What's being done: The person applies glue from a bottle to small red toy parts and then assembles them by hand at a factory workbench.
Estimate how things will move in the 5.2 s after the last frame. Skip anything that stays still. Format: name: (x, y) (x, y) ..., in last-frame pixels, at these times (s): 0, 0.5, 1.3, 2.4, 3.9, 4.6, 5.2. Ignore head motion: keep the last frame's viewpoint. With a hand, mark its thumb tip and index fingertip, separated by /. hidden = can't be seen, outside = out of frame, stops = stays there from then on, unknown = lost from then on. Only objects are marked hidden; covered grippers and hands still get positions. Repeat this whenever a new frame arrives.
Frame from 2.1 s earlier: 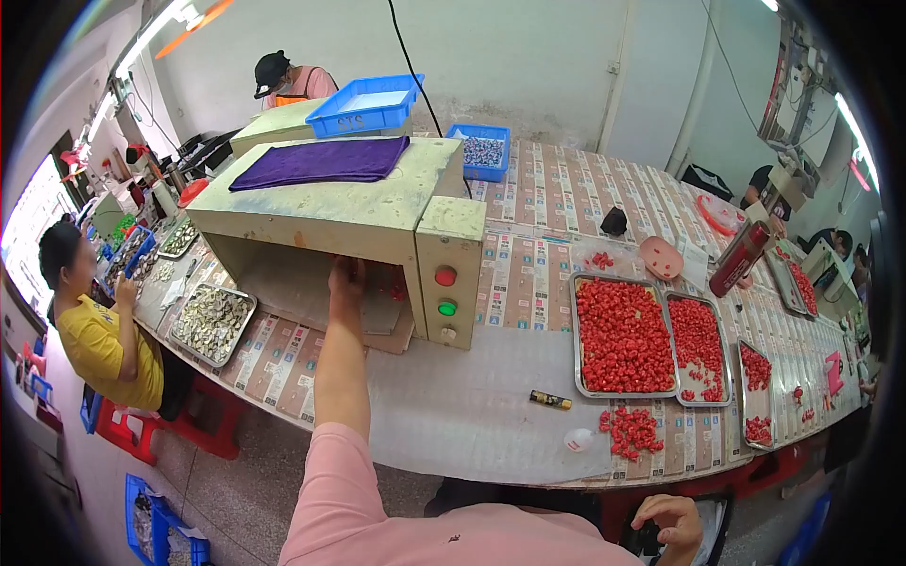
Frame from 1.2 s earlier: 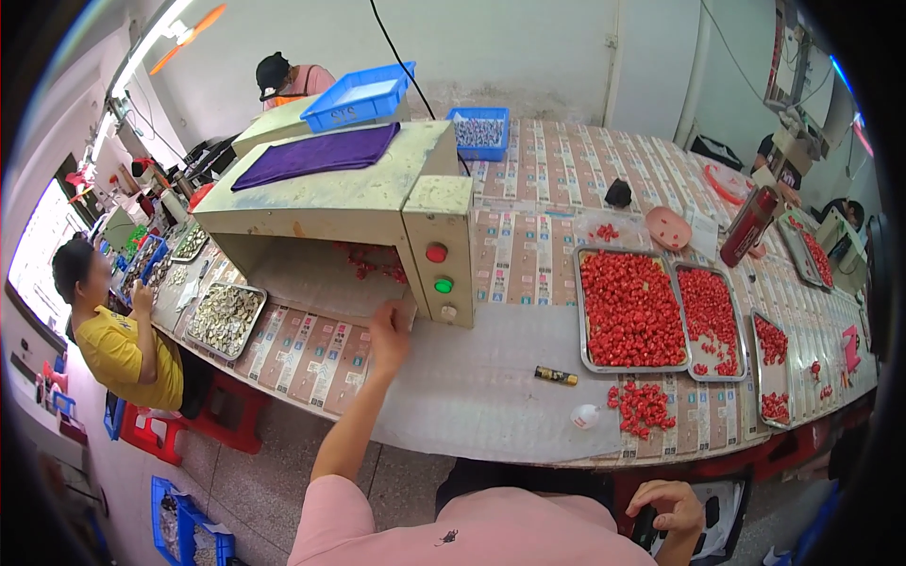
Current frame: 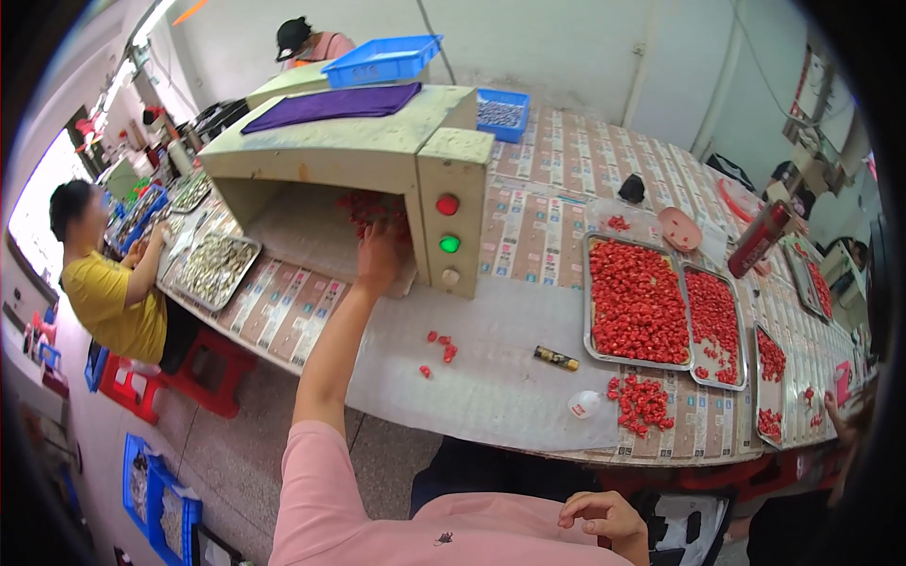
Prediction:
white glue bottle: (583, 405) (583, 405) (583, 405) (583, 405) (591, 401) (566, 448) (594, 448)
handful of tiny red toy pieces: hidden hidden hidden (494, 366) (521, 379) stops
small red toy body: (425, 372) (425, 372) (425, 372) (425, 372) (426, 373) (518, 427) (523, 441)
left hand: (403, 244)/(397, 219) (407, 233)/(405, 224) (414, 241)/(398, 229) (493, 371)/(493, 363) (435, 381)/(433, 365) (514, 436)/(517, 413) (524, 452)/(529, 432)
right hand: (583, 530)/(565, 516) (578, 528)/(561, 515) (583, 528)/(570, 517) (575, 507)/(560, 502) (582, 406)/(591, 391) (556, 460)/(558, 430) (583, 462)/(600, 436)

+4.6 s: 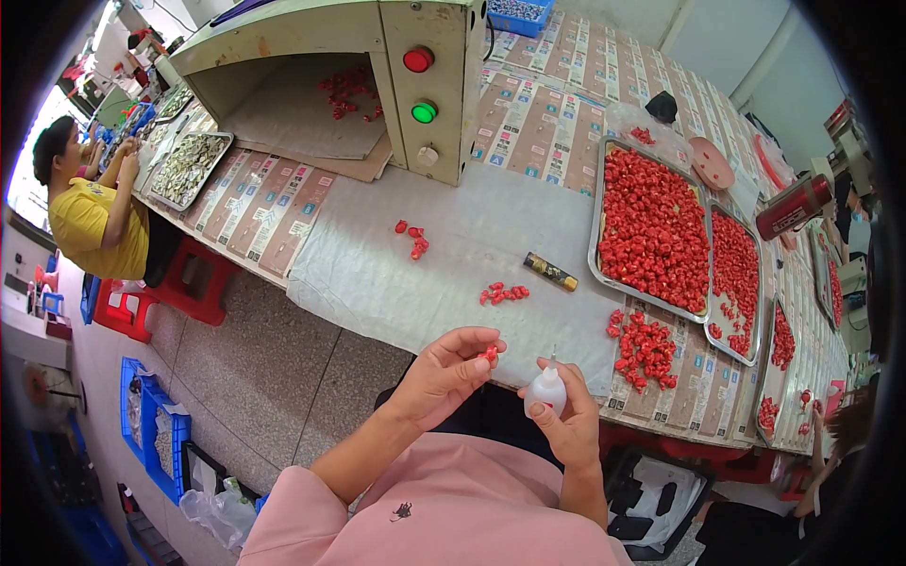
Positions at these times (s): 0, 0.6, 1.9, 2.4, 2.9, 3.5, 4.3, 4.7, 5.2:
white glue bottle: (546, 392) (581, 400) (578, 411) stops
small red toy body: (491, 354) (495, 371) (508, 376) (505, 376) (505, 378) (503, 379) (501, 383) stops
left hand: (484, 364)/(493, 336) (495, 386)/(505, 361) (502, 381)/(510, 362) (502, 384)/(507, 365) (502, 386)/(507, 367) (500, 385)/(506, 367) (498, 383)/(505, 370) (491, 378)/(507, 374) (489, 374)/(507, 377)
right hand: (532, 404)/(542, 365) (565, 414)/(590, 382) (561, 418)/(587, 396) stops

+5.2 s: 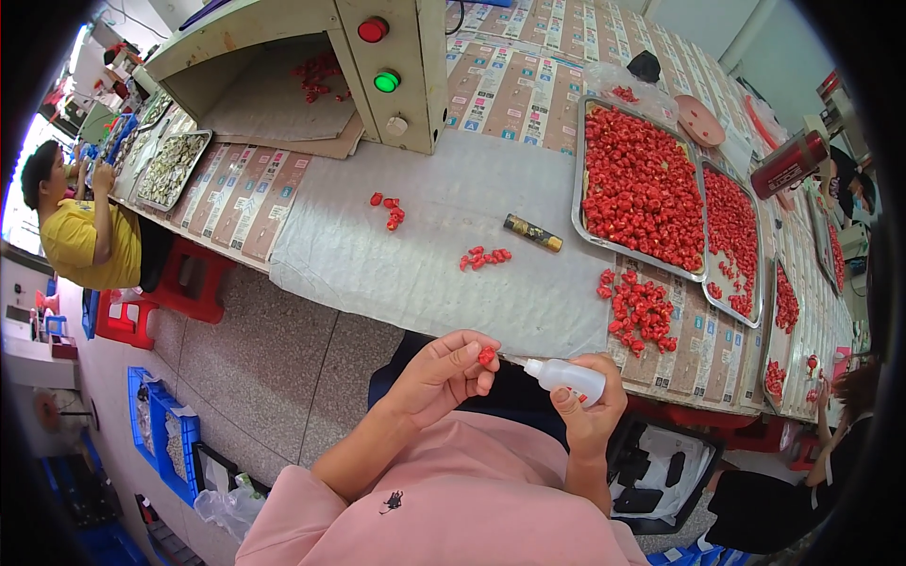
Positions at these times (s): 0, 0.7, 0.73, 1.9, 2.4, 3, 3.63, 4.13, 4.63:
white glue bottle: (569, 381) (570, 384) (570, 384) (565, 384) (567, 382) (568, 322) (561, 294) stops
small red toy body: (487, 355) (491, 355) (491, 355) (489, 347) (490, 348) (484, 354) (449, 348) (431, 346) (434, 345)
left hand: (472, 343)/(493, 346) (476, 356)/(488, 342) (477, 357)/(487, 341) (481, 362)/(478, 342) (480, 360)/(480, 339) (468, 353)/(482, 344) (435, 347)/(448, 338) (414, 348)/(426, 335) (419, 347)/(429, 332)
right hand: (551, 390)/(576, 365) (553, 393)/(575, 367) (553, 393)/(575, 368) (545, 395)/(572, 368) (547, 392)/(572, 364) (557, 327)/(575, 307) (560, 333)/(581, 315) (467, 268)/(468, 255) (473, 273)/(470, 263)

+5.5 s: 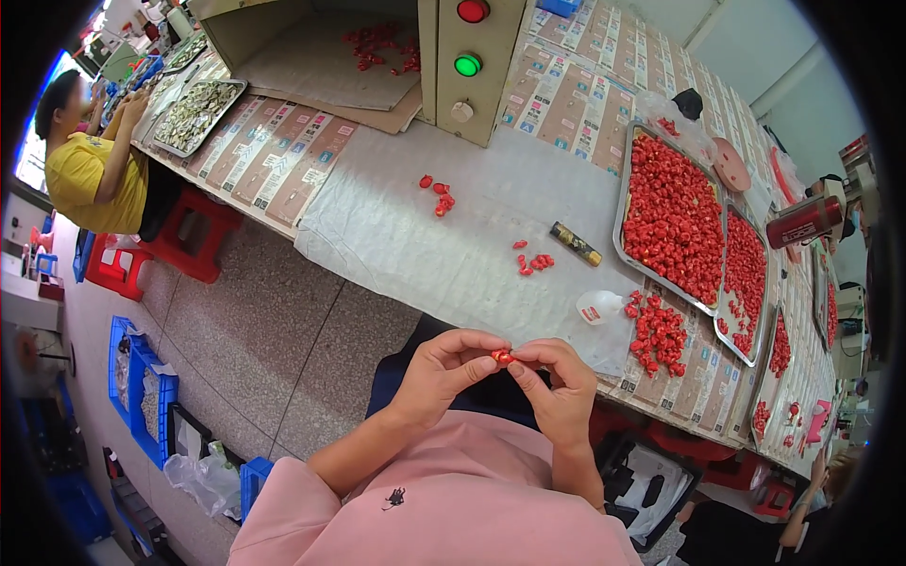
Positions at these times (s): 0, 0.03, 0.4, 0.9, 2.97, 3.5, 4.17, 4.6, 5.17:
small red toy body: (501, 357) (501, 357) (508, 362) (510, 368) (511, 375) stops
tiny red toy piece: (508, 358) (508, 358) (513, 363) (514, 368) (515, 376) stops
left hand: (491, 362)/(500, 345) (492, 362)/(500, 345) (498, 368)/(508, 351) (502, 374)/(511, 358) (506, 384)/(511, 367) stops
right hand: (515, 366)/(520, 353) (515, 367)/(521, 353) (519, 372)/(526, 357) (521, 374)/(529, 364) (518, 382)/(533, 381) stops

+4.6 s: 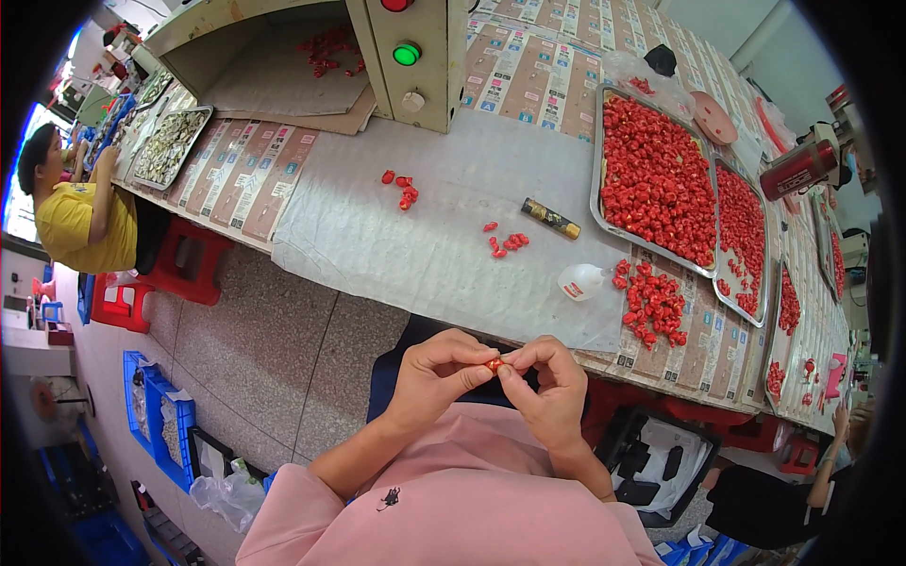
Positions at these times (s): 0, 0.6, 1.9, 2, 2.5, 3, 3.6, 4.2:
small red toy body: (494, 364) (493, 364) (537, 359) (541, 360) (551, 359) (559, 356) (613, 307) (621, 285)
tiny red toy piece: (498, 364) (497, 364) (542, 361) (545, 362) (555, 361) (563, 358) (616, 308) (623, 286)
left hand: (489, 372)/(494, 355) (488, 374)/(493, 355) (520, 367)/(527, 351) (523, 368)/(529, 352) (533, 370)/(541, 353) (541, 370)/(552, 351) (475, 327)/(481, 311) (391, 201)/(389, 177)
right hand: (504, 369)/(517, 365) (503, 372)/(517, 367) (543, 368)/(549, 356) (545, 368)/(552, 356) (554, 368)/(561, 357) (562, 368)/(572, 358) (615, 324)/(623, 316) (590, 333)/(612, 309)

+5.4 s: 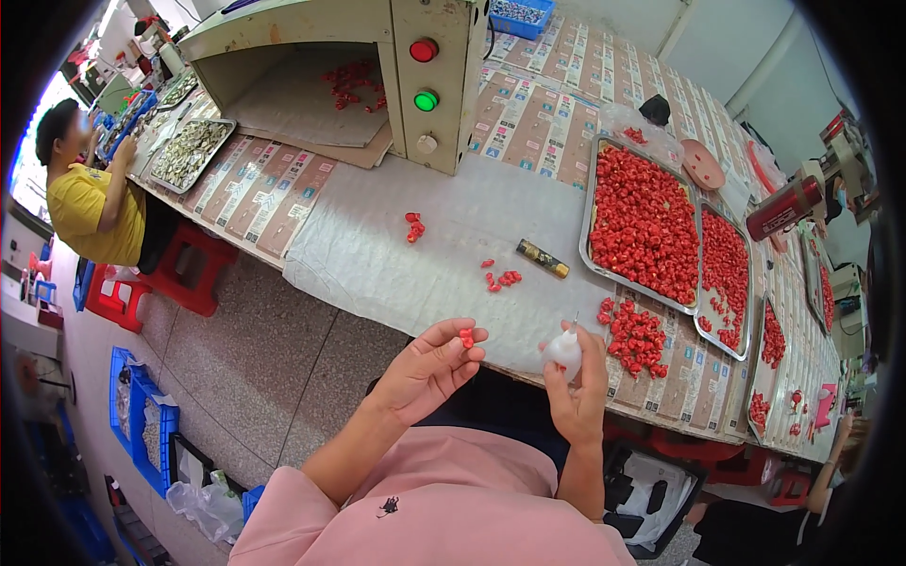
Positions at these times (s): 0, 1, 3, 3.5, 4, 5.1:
white glue bottle: (562, 354) (571, 399) stops
small red toy body: (466, 338) (482, 365) (490, 366) stops
left hand: (457, 340)/(468, 321) (472, 368)/(496, 355) (479, 371)/(492, 352) stops
right hand: (554, 363)/(573, 328) (554, 413)/(578, 383) (545, 405)/(568, 382) unknown

